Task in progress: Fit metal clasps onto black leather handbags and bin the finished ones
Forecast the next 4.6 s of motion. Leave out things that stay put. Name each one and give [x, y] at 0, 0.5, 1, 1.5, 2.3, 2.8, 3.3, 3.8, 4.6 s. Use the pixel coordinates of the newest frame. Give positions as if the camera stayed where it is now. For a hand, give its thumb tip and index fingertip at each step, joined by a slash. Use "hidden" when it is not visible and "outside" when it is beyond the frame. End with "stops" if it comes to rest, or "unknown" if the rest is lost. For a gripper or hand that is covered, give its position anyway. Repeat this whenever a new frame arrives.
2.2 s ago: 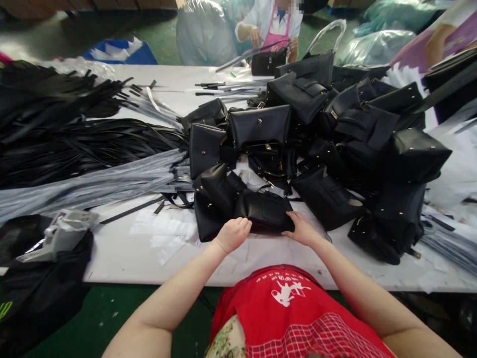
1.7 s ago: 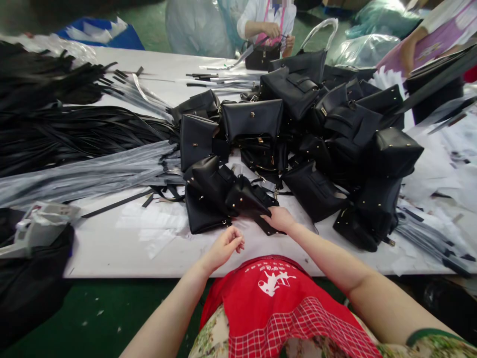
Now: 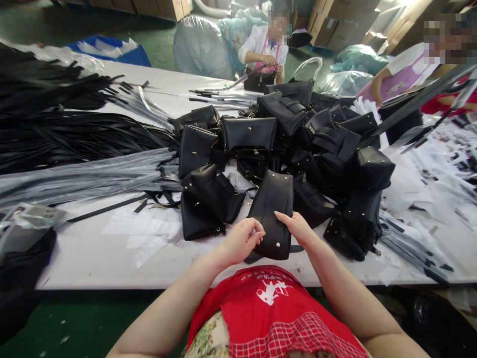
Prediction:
black leather handbag with gold studs: [271, 213] [270, 210] [270, 213] [269, 213] [273, 230] [274, 232] [270, 237] [268, 234] [272, 228]
left hand: [264, 235]/[264, 240] [275, 247]/[275, 250] [276, 251]/[277, 250] [276, 250]/[275, 253] [241, 220]/[241, 222] [244, 226]/[241, 225] [241, 236]/[237, 235] [240, 232]/[240, 229] [241, 221]/[244, 221]
right hand: [275, 213]/[272, 218] [273, 214]/[271, 217] [273, 216]/[271, 219] [272, 216]/[270, 219] [282, 231]/[277, 228] [284, 229]/[278, 227] [282, 233]/[276, 229] [283, 228]/[278, 224] [284, 212]/[279, 210]

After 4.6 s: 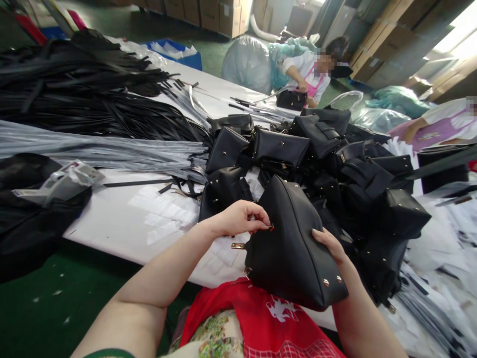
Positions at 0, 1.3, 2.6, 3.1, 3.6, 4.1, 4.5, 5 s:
black leather handbag with gold studs: [294, 244] [308, 261] hidden hidden outside [394, 291] [314, 217] [286, 231]
left hand: [268, 228]/[270, 228] [280, 247]/[281, 250] unknown

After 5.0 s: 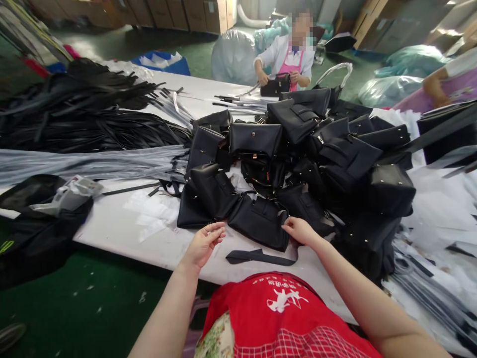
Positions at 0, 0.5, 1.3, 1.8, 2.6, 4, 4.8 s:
black leather handbag with gold studs: [260, 221] [261, 230] [262, 249] [268, 251] [277, 249] [294, 246] [289, 246]
left hand: [223, 231]/[223, 226] [226, 231]/[226, 228] [233, 250]/[236, 243] [237, 264]/[239, 261] [291, 259]/[290, 257] [291, 262]/[291, 267] [292, 269]/[293, 269]

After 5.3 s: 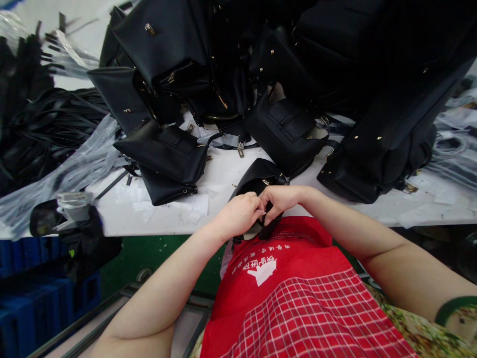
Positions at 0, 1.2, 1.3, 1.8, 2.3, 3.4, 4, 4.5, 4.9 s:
left hand: [262, 212]/[260, 216] [255, 223]/[257, 220] [255, 222]/[257, 220] [255, 223]/[255, 226] [255, 220]/[255, 221] [257, 222]/[255, 226] [256, 224]/[255, 225] [260, 229]/[255, 229] [262, 239]/[258, 243]

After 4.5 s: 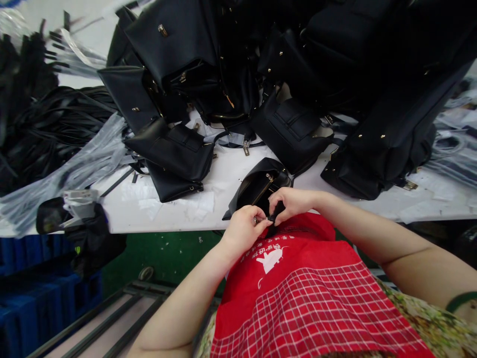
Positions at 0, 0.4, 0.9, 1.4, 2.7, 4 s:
black leather handbag with gold studs: [261, 188] [260, 188] [259, 190] [253, 195] [248, 206] [246, 210]
left hand: [269, 222]/[265, 222] [272, 231]/[268, 235] [263, 222]/[262, 224] [259, 230]/[259, 234] [249, 212]/[250, 216] [176, 214]/[183, 228]
right hand: [277, 227]/[272, 220] [277, 226]/[272, 222] [273, 218]/[268, 215] [272, 219]/[268, 215] [267, 221]/[266, 215] [264, 202]/[255, 198]

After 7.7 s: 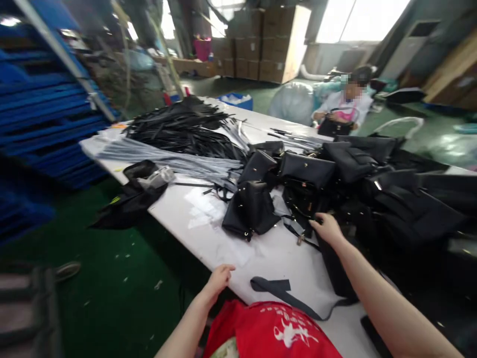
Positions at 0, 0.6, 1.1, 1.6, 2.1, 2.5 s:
black leather handbag with gold studs: [259, 206] [255, 201] [282, 219] [281, 248] [278, 253] [276, 254]
left hand: [233, 264]/[236, 270] [227, 240]/[231, 249] [245, 214]/[247, 216] [263, 218]/[263, 219] [257, 218]/[255, 220] [265, 218]/[267, 217]
right hand: [302, 221]/[304, 216] [246, 217]/[259, 213] [286, 228]/[285, 227] [290, 264]/[286, 267] [289, 266]/[286, 268] [285, 269]/[283, 274]

